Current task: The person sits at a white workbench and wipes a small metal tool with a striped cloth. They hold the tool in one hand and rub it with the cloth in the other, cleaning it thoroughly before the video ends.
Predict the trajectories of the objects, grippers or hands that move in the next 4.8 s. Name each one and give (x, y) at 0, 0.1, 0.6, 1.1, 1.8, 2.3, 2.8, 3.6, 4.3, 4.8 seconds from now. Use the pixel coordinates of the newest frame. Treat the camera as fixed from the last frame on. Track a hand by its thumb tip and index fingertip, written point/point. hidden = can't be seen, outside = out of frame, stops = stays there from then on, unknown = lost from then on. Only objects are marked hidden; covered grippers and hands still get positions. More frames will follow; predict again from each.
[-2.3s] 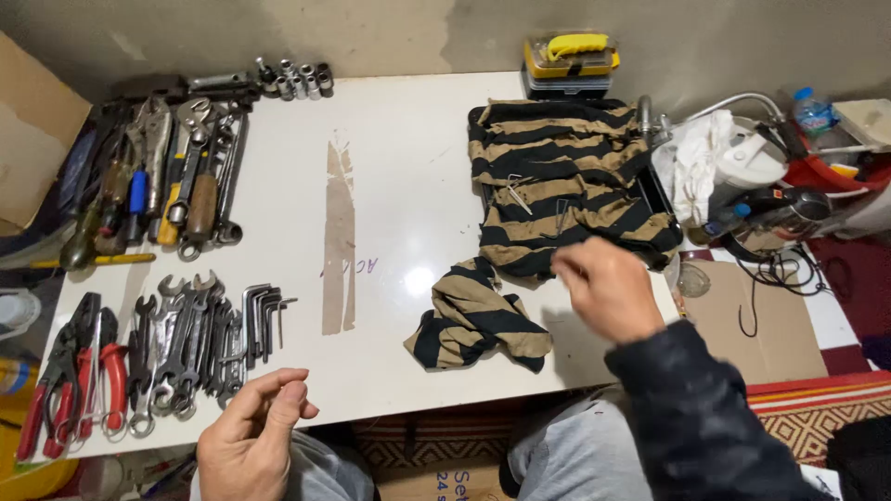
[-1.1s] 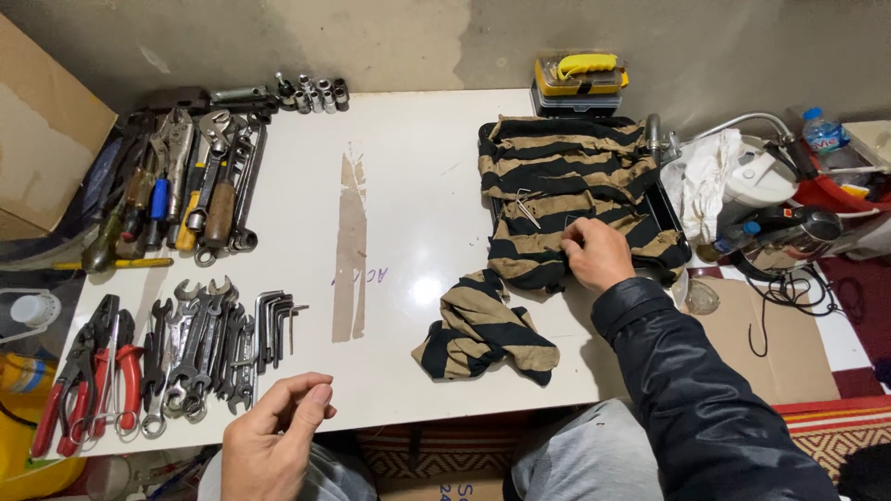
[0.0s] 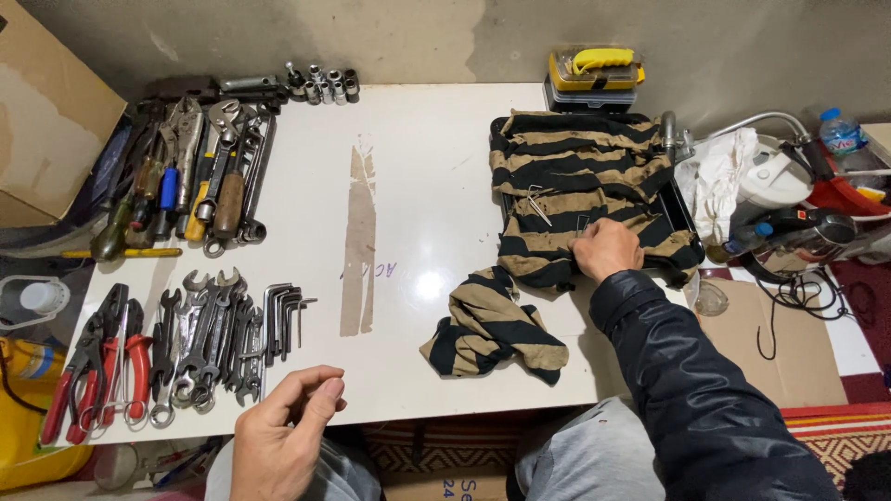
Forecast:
black and tan striped rag: (491, 328) (491, 328) (491, 328) (491, 328) (491, 328) (458, 322) (484, 301) (438, 319) (463, 310) (451, 290)
black L-shaped hex key: (585, 225) (585, 225) (590, 227) (594, 223) (428, 368) (383, 310) (376, 294) (419, 313) (434, 298) (440, 312)
left hand: (335, 386)/(342, 379) (335, 387)/(344, 378) (333, 385)/(341, 378) (334, 381)/(340, 376) (405, 359)/(422, 340) (376, 331)/(394, 330) (378, 317)/(392, 314) (423, 325)/(432, 330) (436, 319)/(444, 314) (445, 328)/(454, 324)
right hand: (579, 242)/(583, 245) (570, 243)/(591, 255) (569, 238)/(587, 247) (603, 233)/(599, 228) (460, 349)/(436, 343) (449, 355)/(464, 308) (486, 298)/(484, 281) (431, 282)/(430, 298) (479, 252)/(458, 250) (461, 260)/(451, 263)

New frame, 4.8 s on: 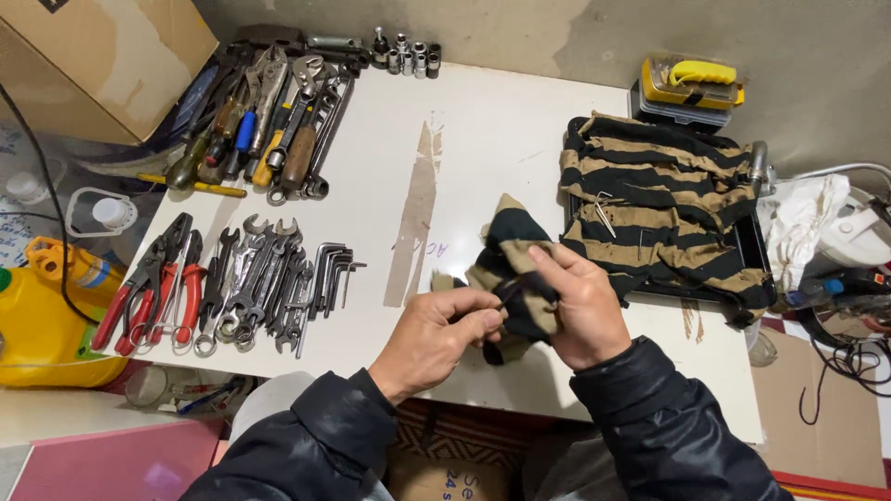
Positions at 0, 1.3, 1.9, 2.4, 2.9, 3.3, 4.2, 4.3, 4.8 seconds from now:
black and tan striped rag: (512, 276) (531, 275) (532, 267) (505, 277) (497, 288) (494, 306) (500, 317) stops
black L-shaped hex key: (507, 292) hidden hidden hidden (487, 250) (502, 243) (508, 248) (509, 249) (518, 252)
left hand: (500, 311)/(510, 310) (505, 319)/(516, 317) (503, 318)/(512, 316) (491, 296)/(498, 294) (481, 282)/(482, 276) (485, 284)/(494, 283) (490, 296)/(498, 298) (488, 294)/(496, 297) (489, 297)/(489, 283)
right hand: (529, 247)/(518, 248) (557, 229)/(548, 225) (553, 237)/(551, 228) (507, 260)/(505, 263) (507, 267)/(516, 221) (499, 271)/(499, 258) stops

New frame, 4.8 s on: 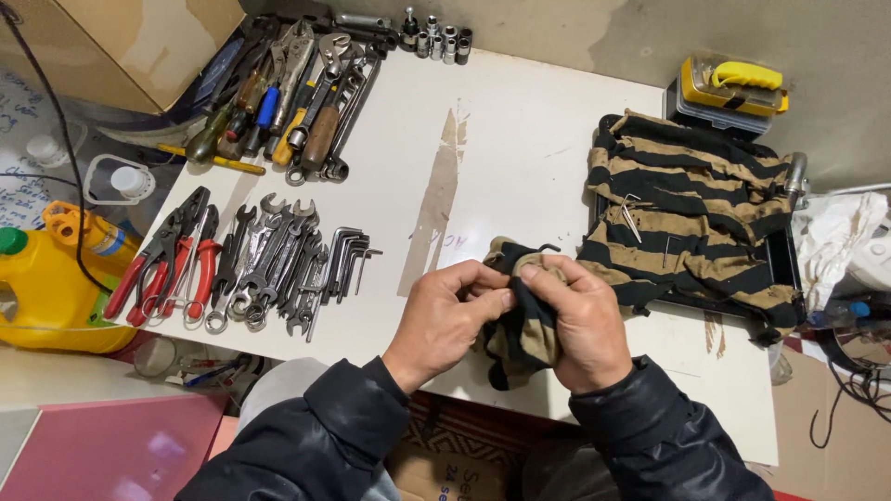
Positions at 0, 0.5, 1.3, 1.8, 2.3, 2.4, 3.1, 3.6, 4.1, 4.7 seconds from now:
black and tan striped rag: (522, 317) (535, 303) (539, 321) (525, 315) (527, 302) (527, 303) (527, 307) (518, 321) (509, 326) (515, 316)
black L-shaped hex key: (544, 250) (521, 278) (555, 237) (541, 239) (555, 243) (558, 244) (542, 241) (532, 239) (532, 238) (540, 241)
left hand: (510, 295)/(511, 281) (510, 293)/(513, 303) (522, 285)/(527, 310) (509, 282)/(509, 293) (513, 285)/(511, 291) (516, 289)/(512, 295) (514, 291)/(521, 291) (506, 287)/(504, 286) (505, 285)/(497, 283) (511, 285)/(511, 287)
right hand: (523, 270)/(525, 261) (542, 255)/(541, 252) (532, 273)/(537, 260) (520, 264)/(522, 254) (532, 251)/(535, 241) (531, 254)/(532, 250) (538, 256)/(533, 256) (516, 265)/(519, 261) (508, 274)/(511, 265) (514, 268)/(519, 259)

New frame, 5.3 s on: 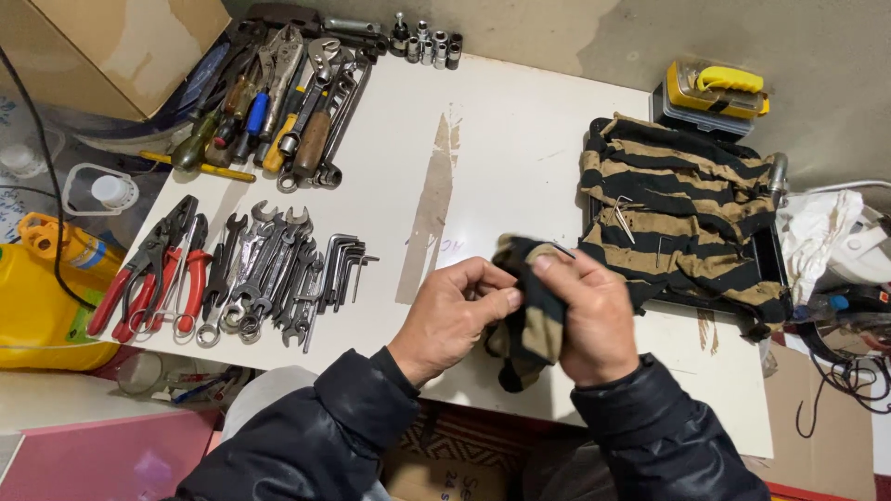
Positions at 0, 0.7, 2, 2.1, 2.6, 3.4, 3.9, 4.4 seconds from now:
black and tan striped rag: (529, 312) (528, 272) (522, 305) (519, 303) (525, 288) stops
black L-shaped hex key: (558, 250) (512, 259) (507, 288) (507, 284) (514, 278) hidden hidden hidden
left hand: (519, 294)/(514, 285) (507, 287)/(498, 280) (507, 300)/(510, 296) (508, 298)/(510, 295) (513, 297)/(506, 287) (525, 326)/(521, 315) stops
right hand: (529, 257)/(529, 253) (548, 240)/(540, 231) (538, 264)/(531, 278) (533, 260)/(529, 273) (539, 252)/(531, 244) (547, 256)/(542, 256) (553, 256)/(549, 258) (542, 254)/(537, 254)

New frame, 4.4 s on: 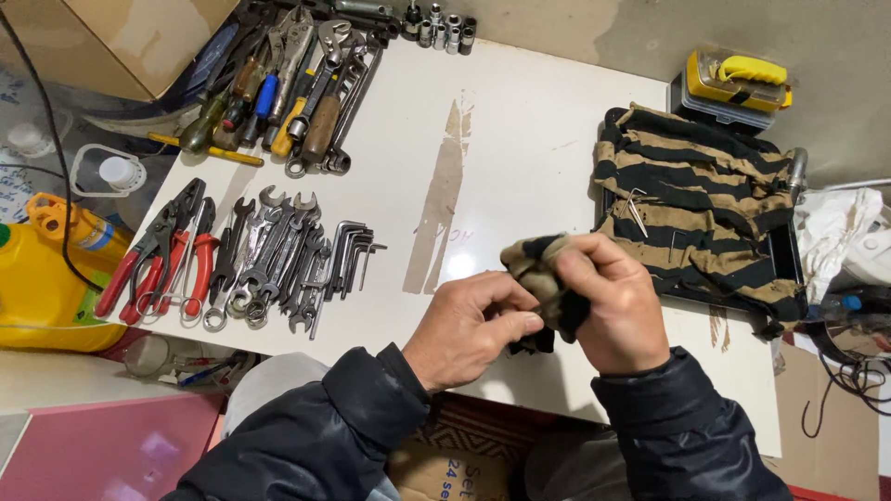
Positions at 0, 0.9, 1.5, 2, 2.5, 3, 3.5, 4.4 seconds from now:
black and tan striped rag: (543, 283) (520, 294) (529, 290) (530, 291) (534, 294) (511, 304) (502, 307) (516, 315)
black L-shaped hex key: hidden (525, 241) (549, 234) (530, 273) (566, 240) (511, 277) (507, 280) (501, 285)
left hand: (539, 316)/(534, 307) (522, 282)/(514, 275) (527, 289)/(536, 286) (519, 291)/(522, 281) (514, 263)/(517, 263) (500, 268)/(504, 270) (489, 284)/(487, 301) (480, 269)/(484, 283)
right hand: (555, 246)/(551, 246) (533, 262)/(526, 260) (549, 259)/(562, 284) (556, 258)/(549, 259) (546, 253)/(545, 250) (521, 287)/(512, 276) (503, 306)/(498, 298) (535, 299)/(521, 293)

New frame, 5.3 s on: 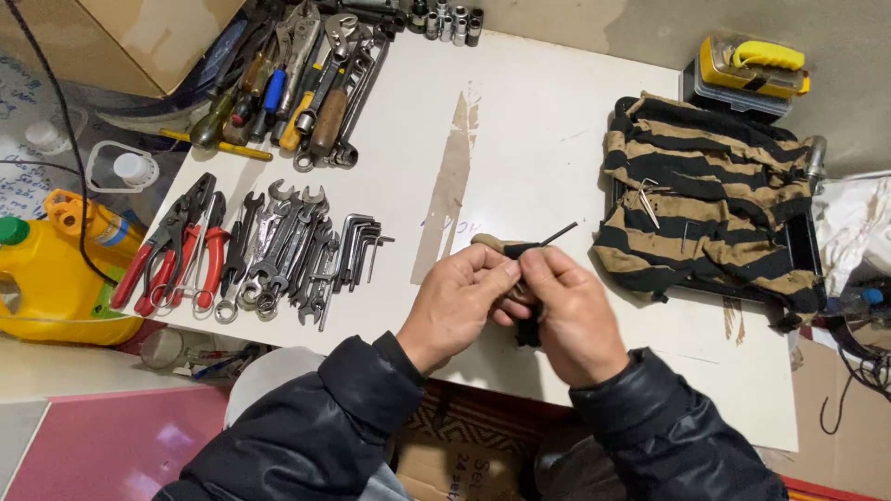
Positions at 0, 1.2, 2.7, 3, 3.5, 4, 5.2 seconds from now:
black and tan striped rag: (518, 285) (545, 284) (548, 278) (528, 267) (548, 281) (543, 282) (530, 298)
black L-shaped hex key: (555, 237) (541, 263) (549, 273) (567, 234) (542, 272) (538, 272) (563, 235)
left hand: (518, 265)/(518, 276) (529, 277)/(526, 283) (531, 290)/(535, 288) (532, 279)/(535, 272) (527, 281)/(523, 259) (520, 280)/(501, 253) (516, 272)/(499, 253)
right hand: (525, 247)/(510, 273) (566, 220)/(553, 236) (574, 222)/(560, 233) (545, 254)/(532, 258) (568, 224)/(556, 232) (561, 223)/(552, 230) (532, 252)/(527, 259)

